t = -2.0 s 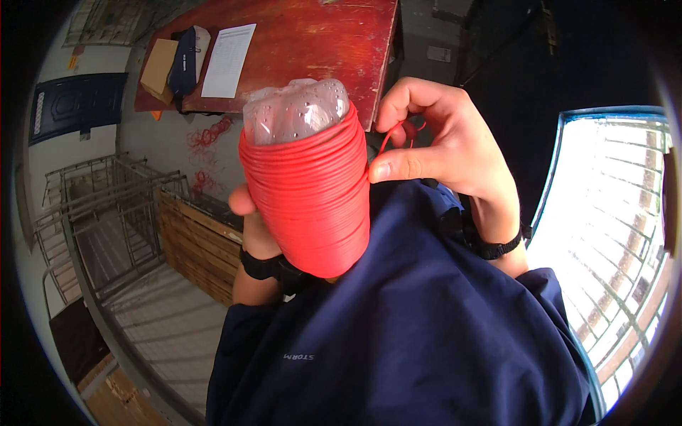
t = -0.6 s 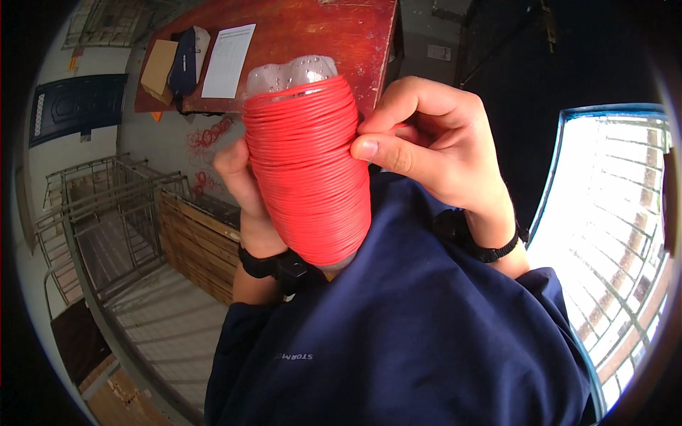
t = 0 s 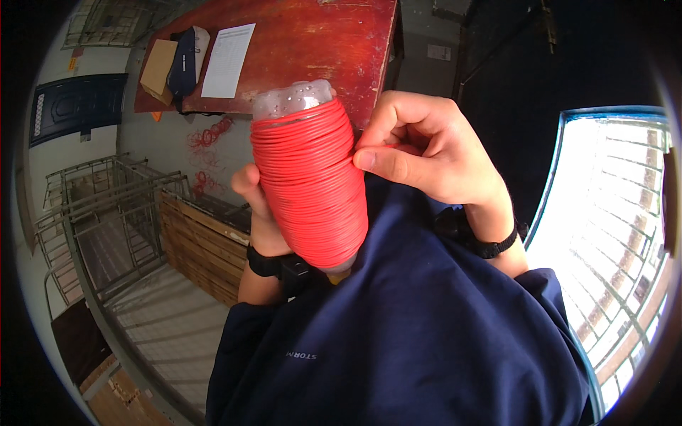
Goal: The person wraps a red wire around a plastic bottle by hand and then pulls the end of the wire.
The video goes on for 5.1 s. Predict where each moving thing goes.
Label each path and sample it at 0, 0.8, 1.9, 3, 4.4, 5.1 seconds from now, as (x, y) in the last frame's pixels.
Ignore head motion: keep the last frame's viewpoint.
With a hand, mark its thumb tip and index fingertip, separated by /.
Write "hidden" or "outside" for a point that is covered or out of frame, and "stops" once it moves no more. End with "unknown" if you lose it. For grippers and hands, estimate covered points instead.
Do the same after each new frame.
plastic bottle wound with red wire: (309, 178) (297, 187) (285, 191) (315, 169) (303, 179) (315, 169)
red wire: (354, 155) (347, 167) (351, 171) (362, 157) (362, 165) (362, 157)
left hand: (219, 162)/(305, 104) (207, 186)/(297, 97) (194, 208)/(312, 94) (234, 171)/(319, 124) (211, 193)/(310, 103) (218, 166)/(319, 115)
right hand: (361, 161)/(373, 157) (359, 174)/(365, 166) (368, 172)/(363, 165) (369, 164)/(374, 151) (372, 173)/(376, 157) (370, 161)/(376, 151)

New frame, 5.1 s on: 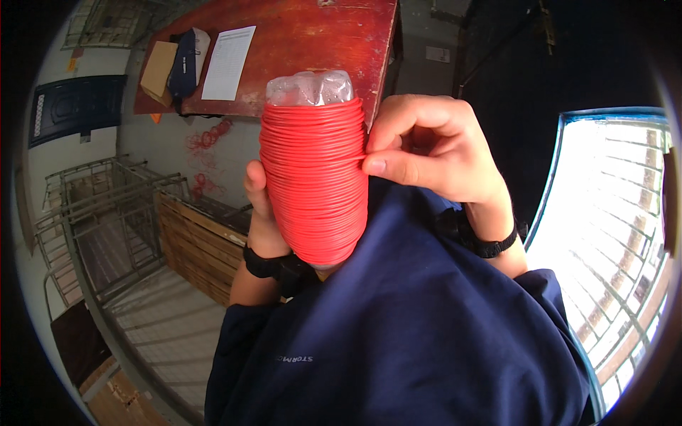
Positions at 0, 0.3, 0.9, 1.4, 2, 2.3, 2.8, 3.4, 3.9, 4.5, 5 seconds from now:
plastic bottle wound with red wire: (315, 170) (297, 174) (320, 172) (322, 163) (309, 169) (314, 173) (299, 191) (243, 219) (196, 196) (235, 151) (274, 166)
red wire: (362, 159) (363, 171) (376, 160) (357, 152) (358, 157) (368, 161) (341, 166) (242, 200) (189, 173) (262, 125) (302, 139)
left hand: (219, 167)/(319, 117) (199, 185)/(305, 98) (223, 182)/(320, 133) (263, 148)/(329, 111) (231, 152)/(318, 111) (217, 159)/(323, 107) (203, 164)/(307, 125) (190, 206)/(238, 180) (166, 176)/(185, 151) (190, 121)/(254, 112) (198, 136)/(290, 100)
right hand: (370, 163)/(376, 152) (376, 175)/(381, 165) (382, 166)/(388, 153) (363, 159)/(374, 147) (369, 163)/(382, 149) (372, 165)/(384, 153) (349, 169)/(358, 159) (246, 201)/(255, 195) (192, 183)/(208, 175) (270, 143)/(286, 137) (314, 147)/(314, 135)

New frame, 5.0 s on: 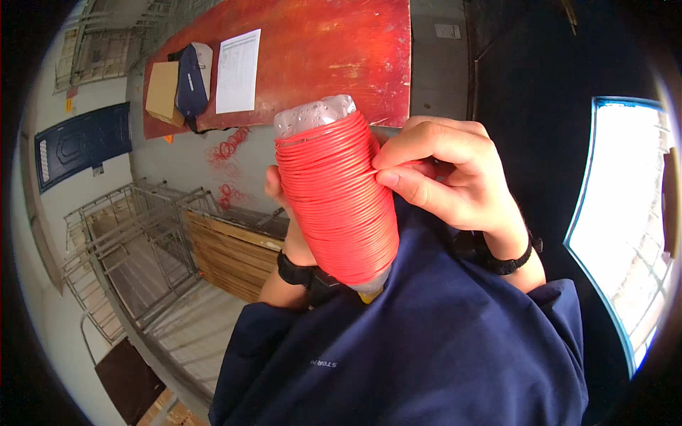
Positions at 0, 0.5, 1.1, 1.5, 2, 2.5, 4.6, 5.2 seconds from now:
plastic bottle wound with red wire: (338, 194) (261, 217) (207, 235) (202, 240) (193, 260) (232, 292) (257, 295) (251, 313)
red wire: (374, 171) (250, 199) (200, 215) (184, 210) (180, 210) (240, 209) (230, 291) (221, 307)
left hand: (245, 169)/(345, 122) (206, 207)/(263, 168) (180, 228)/(204, 200) (181, 250)/(202, 220) (177, 292)/(196, 245) (223, 328)/(226, 279) (276, 345)/(244, 281) (276, 356)/(231, 301)
right hand: (388, 178)/(386, 167) (269, 199)/(255, 196) (205, 214)/(196, 215) (183, 200)/(179, 199) (173, 186)/(167, 189) (185, 161)/(183, 161) (228, 285)/(225, 292) (219, 300)/(216, 309)

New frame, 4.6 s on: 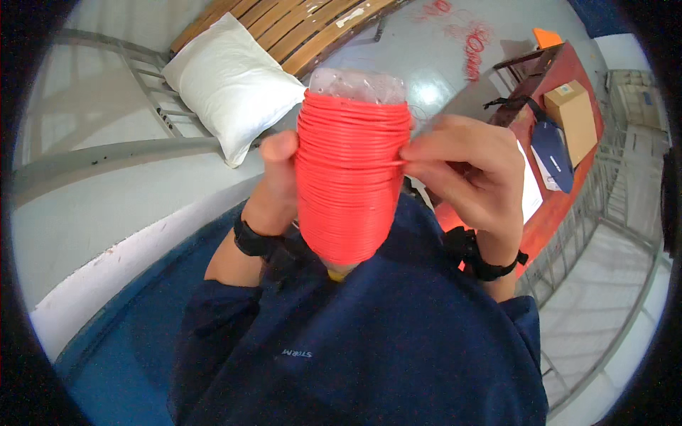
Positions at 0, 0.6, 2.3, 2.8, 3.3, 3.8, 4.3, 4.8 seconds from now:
plastic bottle wound with red wire: (351, 170) (333, 161) (335, 174) (332, 165) (335, 164) (333, 163) (329, 172) (325, 167)
red wire: (399, 163) (395, 138) (377, 171) (378, 158) (367, 179) (377, 149) (365, 146) (360, 136)
left hand: (237, 141)/(378, 112) (212, 130)/(375, 91) (239, 162)/(339, 116) (221, 155)/(349, 98) (242, 145)/(344, 97) (222, 127)/(354, 95) (243, 124)/(367, 112) (240, 110)/(356, 93)
right hand: (410, 172)/(407, 153) (410, 153)/(404, 132) (401, 185)/(378, 169) (400, 177)/(382, 153) (390, 205)/(378, 179) (404, 160)/(385, 146) (397, 159)/(377, 145) (388, 147)/(369, 133)

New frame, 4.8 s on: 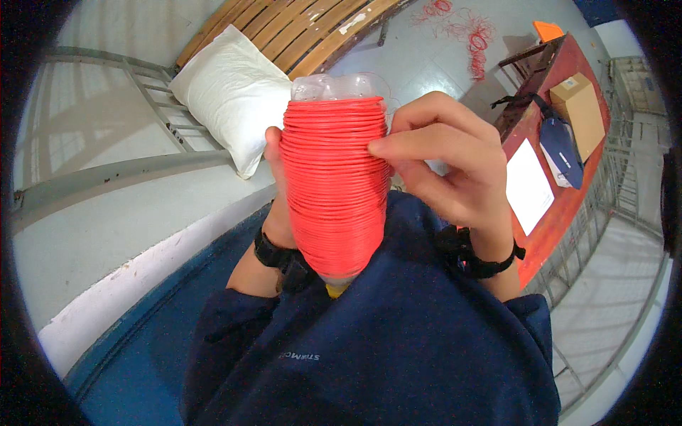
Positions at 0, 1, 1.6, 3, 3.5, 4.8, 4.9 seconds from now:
plastic bottle wound with red wire: (336, 179) (339, 176) (335, 171) (332, 168) (339, 165) (338, 174) (340, 172)
red wire: (368, 149) (379, 151) (380, 138) (353, 133) (374, 131) (356, 152) (358, 150)
left hand: (250, 126)/(362, 104) (240, 138)/(346, 102) (253, 137)/(339, 118) (221, 138)/(352, 92) (246, 128)/(353, 101) (233, 128)/(342, 108) (229, 126)/(348, 100)
right hand: (396, 158)/(377, 146) (411, 160)/(389, 146) (401, 150)/(390, 136) (389, 153)/(368, 129) (400, 144)/(390, 126) (400, 174)/(372, 153) (398, 169)/(374, 149)

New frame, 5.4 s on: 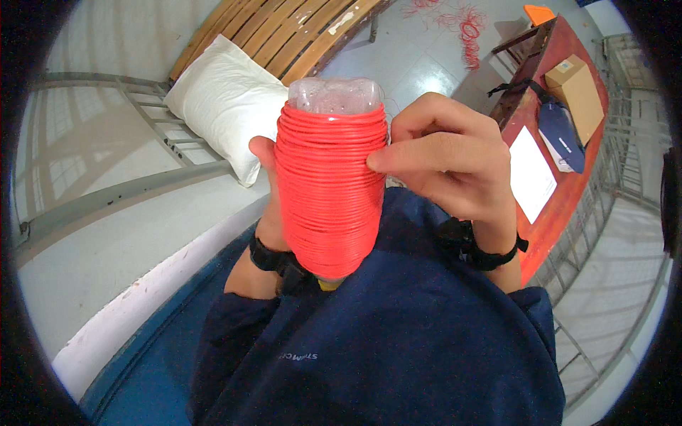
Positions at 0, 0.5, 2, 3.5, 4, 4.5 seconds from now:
plastic bottle wound with red wire: (331, 179) (341, 179) (179, 218) (204, 212) (209, 214) (211, 213)
red wire: (367, 162) (356, 153) (403, 168) (437, 296) (443, 222) (339, 44)
left hand: (236, 141)/(343, 113) (303, 134)/(357, 119) (150, 250)/(144, 179) (171, 225)/(181, 182) (179, 227)/(186, 186) (184, 226)/(193, 183)
right hand: (401, 174)/(376, 163) (394, 162)/(370, 147) (582, 98)/(579, 90) unknown

